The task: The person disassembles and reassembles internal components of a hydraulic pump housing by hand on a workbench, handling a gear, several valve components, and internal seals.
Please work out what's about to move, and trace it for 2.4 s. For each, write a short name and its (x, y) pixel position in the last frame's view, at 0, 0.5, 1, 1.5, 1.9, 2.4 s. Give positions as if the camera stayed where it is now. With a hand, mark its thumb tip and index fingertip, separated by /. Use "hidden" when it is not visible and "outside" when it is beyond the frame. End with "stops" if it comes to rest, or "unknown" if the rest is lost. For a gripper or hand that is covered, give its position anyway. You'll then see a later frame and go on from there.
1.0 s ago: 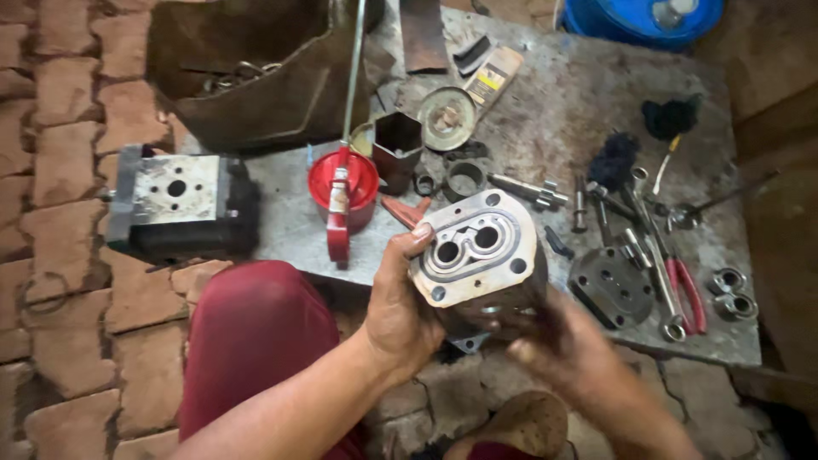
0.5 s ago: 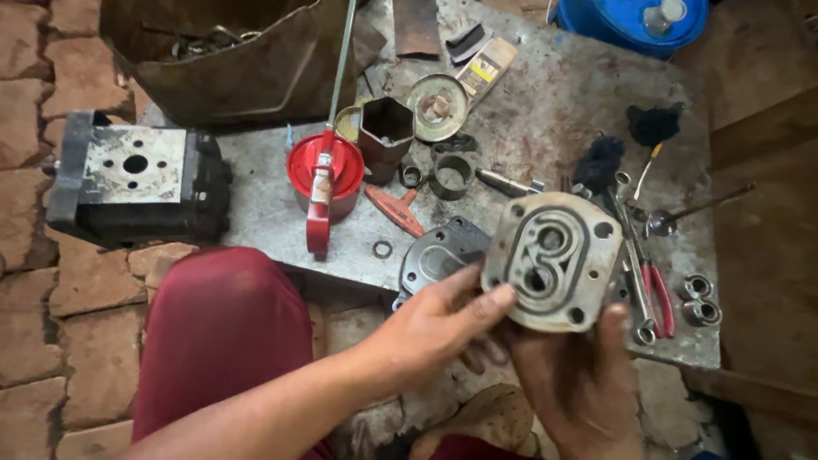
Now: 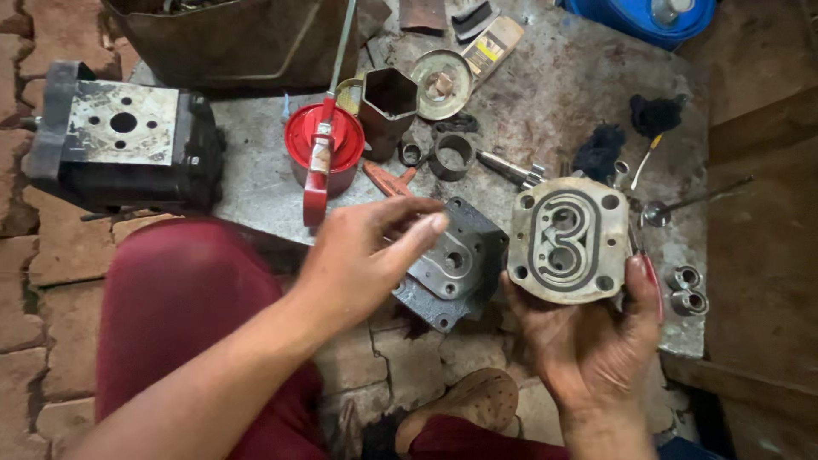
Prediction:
metal hydraulic pump housing: (569, 243) (568, 237) (547, 229) (474, 242) (451, 243) (457, 243)
left hand: (443, 224)/(440, 212) (423, 242)/(414, 215) (417, 237)/(410, 216) (404, 243)/(406, 216) (403, 267)/(410, 211) (409, 271)/(414, 206)
right hand: (641, 259)/(588, 218) (633, 258)/(569, 206) (599, 245)/(565, 220) (454, 278)/(513, 197) (436, 289)/(480, 201) (441, 291)/(486, 198)

